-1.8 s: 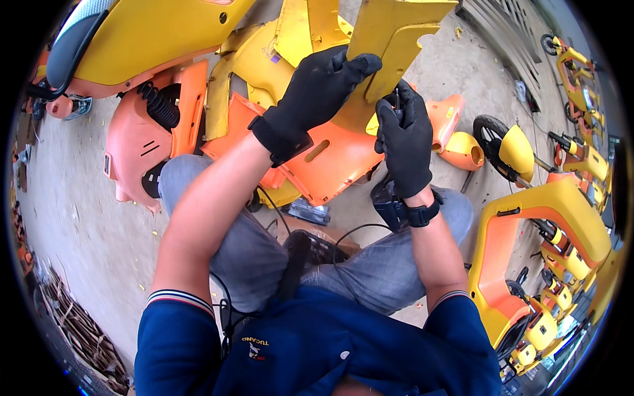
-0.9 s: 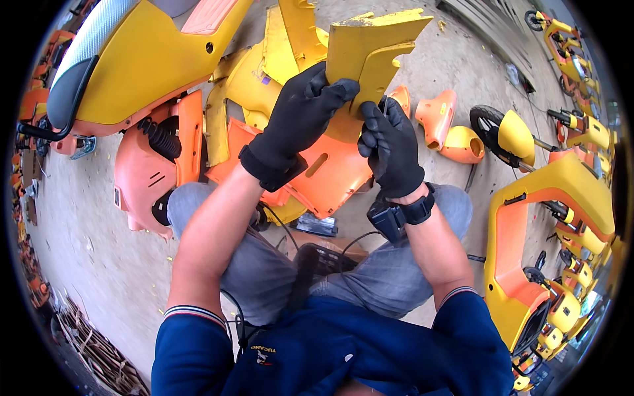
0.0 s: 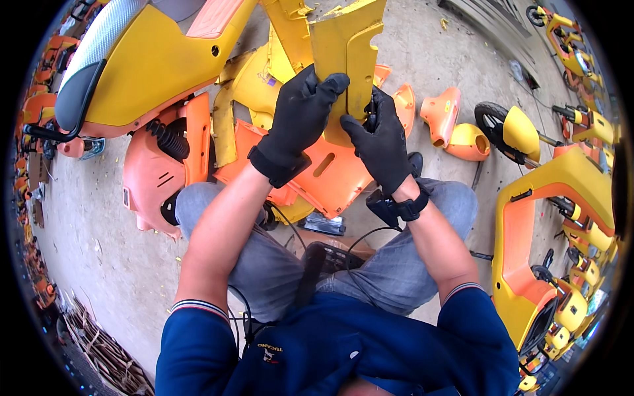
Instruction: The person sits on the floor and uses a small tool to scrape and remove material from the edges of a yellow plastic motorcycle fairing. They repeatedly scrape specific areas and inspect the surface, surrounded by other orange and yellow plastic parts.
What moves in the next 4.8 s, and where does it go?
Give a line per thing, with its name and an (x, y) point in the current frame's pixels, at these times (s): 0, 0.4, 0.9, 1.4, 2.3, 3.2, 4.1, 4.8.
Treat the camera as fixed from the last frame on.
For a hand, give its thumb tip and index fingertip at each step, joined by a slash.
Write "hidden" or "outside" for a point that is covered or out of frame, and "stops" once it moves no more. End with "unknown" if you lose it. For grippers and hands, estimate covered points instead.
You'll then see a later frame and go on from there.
yellow plastic motorcycle fairing: (347, 61) (344, 66) (348, 68) (349, 71) (343, 78) (334, 74) (328, 72) (335, 78)
left hand: (338, 80)/(344, 72) (341, 89)/(344, 83) (347, 93)/(347, 85) (347, 113)/(348, 106) (349, 103)/(351, 95) (342, 99)/(345, 91) (335, 94)/(336, 89) (341, 105)/(343, 100)
right hand: (346, 120)/(359, 95) (342, 124)/(363, 99) (346, 126)/(366, 110) (347, 120)/(365, 99) (338, 128)/(359, 107) (347, 131)/(362, 110) (347, 123)/(374, 87) (342, 127)/(366, 101)

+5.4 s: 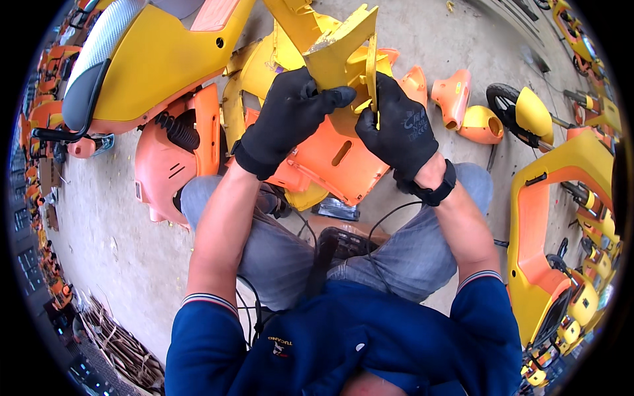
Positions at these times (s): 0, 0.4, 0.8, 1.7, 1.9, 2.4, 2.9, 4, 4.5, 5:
yellow plastic motorcycle fairing: (335, 67) (337, 59) (337, 64) (362, 121) (361, 130) (355, 137) (354, 137) (357, 133) stops
left hand: (347, 96)/(344, 89) (343, 85)/(342, 72) (323, 77)/(316, 66) (334, 201)/(340, 172) (334, 208)/(344, 185) (334, 205)/(345, 189) (340, 202)/(349, 192) (345, 197)/(354, 186) stops
right hand: (361, 112)/(374, 84) (350, 112)/(370, 78) (354, 106)/(358, 86) (381, 151)/(373, 147) (379, 164)/(377, 170) (371, 164)/(367, 176) (371, 168)/(362, 177) (376, 159)/(364, 166) (371, 185)/(362, 172) (369, 172)/(361, 170)

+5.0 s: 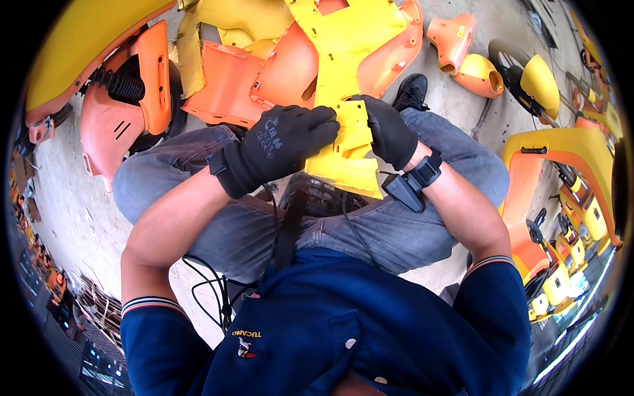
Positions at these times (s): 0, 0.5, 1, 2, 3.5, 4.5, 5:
yellow plastic motorcycle fairing: (338, 61) (341, 61) (347, 61) (337, 56) (341, 51) (361, 38) (351, 33)
left hand: (317, 142)/(329, 131) (317, 147)/(346, 124) (328, 144)/(349, 121) (310, 139)/(336, 111) (307, 135)/(333, 96) (283, 29)/(298, 15) (263, 63)/(282, 32)
right hand: (351, 113)/(340, 109) (350, 106)/(339, 110) (357, 108)/(344, 106) (367, 126)/(350, 129) (355, 122)/(343, 128) (321, 94)/(333, 66) (306, 87)/(316, 72)

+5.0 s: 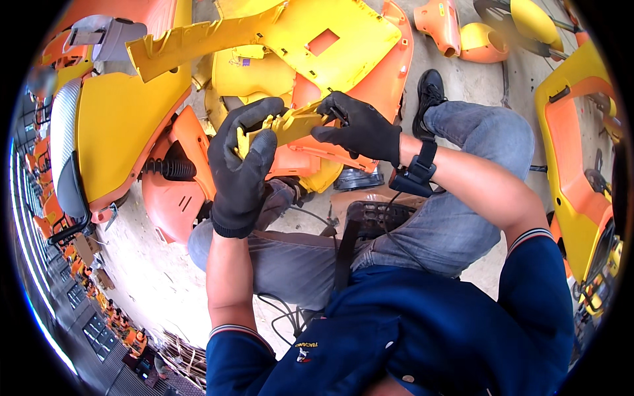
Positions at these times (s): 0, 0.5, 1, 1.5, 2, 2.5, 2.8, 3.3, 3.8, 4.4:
left hand: (267, 136)/(272, 107) (271, 143)/(279, 110) (266, 136)/(275, 108) (270, 135)/(278, 108) (265, 126)/(276, 109) (272, 126)/(281, 108) (258, 121)/(271, 108) (261, 123)/(277, 110) (272, 128)/(284, 111) (282, 132)/(291, 111)
right hand: (317, 135)/(323, 117) (320, 127)/(319, 109) (326, 127)/(326, 112) (324, 130)/(327, 112) (326, 139)/(334, 123) (326, 132)/(330, 115) (329, 147)/(321, 125) (329, 132)/(320, 115) (324, 141)/(315, 115) (316, 145)/(324, 125)

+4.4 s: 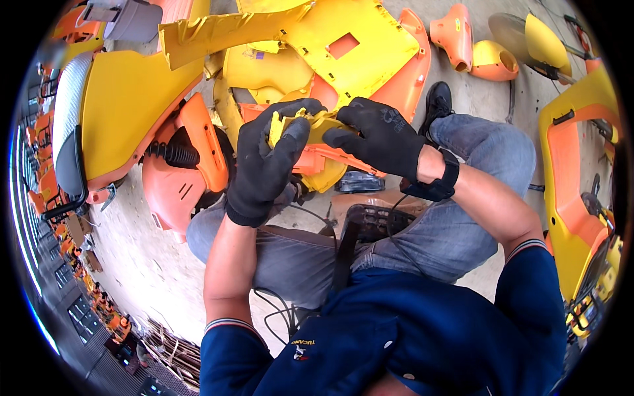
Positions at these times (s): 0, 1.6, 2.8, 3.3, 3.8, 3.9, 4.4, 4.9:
yellow plastic motorcycle fairing: (349, 79) (346, 88) (348, 105) (351, 102) (346, 101) (345, 101) (347, 102) (367, 93)
small dark scraping tool: hidden (357, 147) (418, 194) (419, 194) (413, 190) (411, 189) (405, 183) (401, 177)
left hand: (303, 125)/(312, 106) (355, 177)/(334, 112) (379, 212)/(377, 161) (372, 202)/(376, 183) (372, 200)/(373, 179) (374, 197)/(373, 179) (373, 196)/(372, 161) (378, 187)/(372, 142)
right hand: (331, 143)/(339, 124) (351, 178)/(355, 144) (413, 197)/(397, 180) (399, 208)/(399, 182) (384, 217)/(389, 176) (384, 211)/(388, 177) (394, 196)/(389, 177) (377, 190)/(393, 156)

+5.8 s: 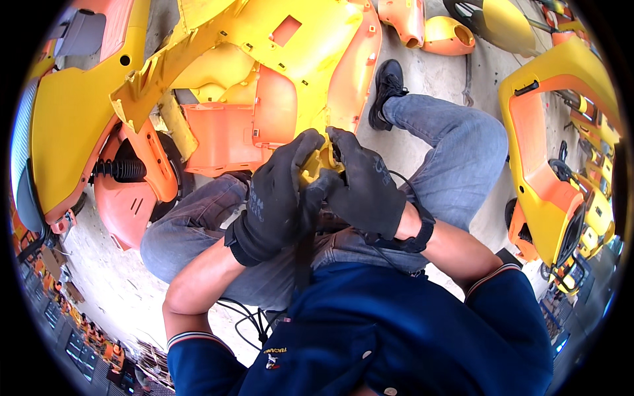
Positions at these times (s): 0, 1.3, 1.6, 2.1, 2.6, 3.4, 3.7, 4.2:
yellow plastic motorcycle fairing: (309, 79) (304, 91) (305, 91) (304, 90) (296, 93) (284, 95) (290, 94) (262, 93)
small dark scraping tool: (336, 152) hidden hidden hidden hidden hidden (357, 142) (315, 154)
left hand: (319, 173)/(310, 134) (334, 155)/(341, 162) (337, 150)/(334, 163) (340, 151)/(336, 165) (338, 148)/(349, 153) (308, 146)/(318, 152) (306, 156)/(316, 158) (223, 141)/(237, 116)
right hand: (320, 175)/(333, 141) (351, 182)/(347, 145) (352, 183)/(352, 145) (356, 171)/(354, 153) (360, 163)/(358, 140) (358, 176)/(351, 146) (339, 116)/(328, 134) (278, 114)/(286, 120)

